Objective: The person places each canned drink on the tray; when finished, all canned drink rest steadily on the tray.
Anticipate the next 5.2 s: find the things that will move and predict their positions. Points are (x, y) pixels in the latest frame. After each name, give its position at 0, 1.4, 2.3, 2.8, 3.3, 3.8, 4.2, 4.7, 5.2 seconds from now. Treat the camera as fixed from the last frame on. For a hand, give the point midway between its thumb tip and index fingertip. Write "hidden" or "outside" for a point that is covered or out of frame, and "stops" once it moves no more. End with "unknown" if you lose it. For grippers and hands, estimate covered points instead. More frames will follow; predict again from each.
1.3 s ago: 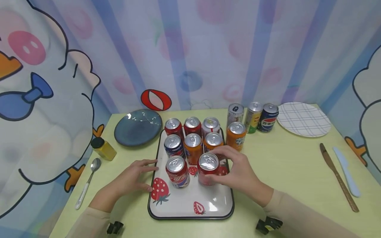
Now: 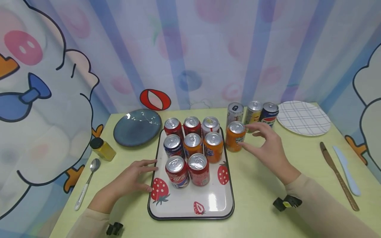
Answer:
orange soda can: (235, 136) (233, 158) (216, 167) stops
dark blue Pepsi can: (268, 115) (268, 115) (268, 115) (268, 115) (268, 117) (270, 136) (245, 169) (199, 191) (176, 198)
right hand: (237, 135) (232, 151) (218, 157) (261, 115) (263, 110) (264, 128) (241, 160) (197, 184) (174, 192)

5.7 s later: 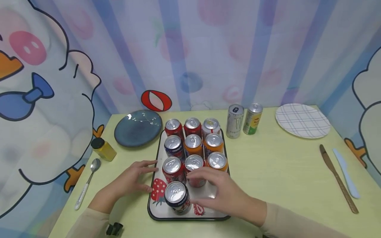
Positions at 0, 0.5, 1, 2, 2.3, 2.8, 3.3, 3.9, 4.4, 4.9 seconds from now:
slim yellow and green can: (252, 119) (252, 119) (253, 119) (252, 163) (243, 181) (212, 190) (201, 193) stops
right hand: (189, 182) (241, 130) (251, 110) (248, 151) (240, 171) (212, 182) (200, 184) (218, 154) (237, 118) (232, 113)

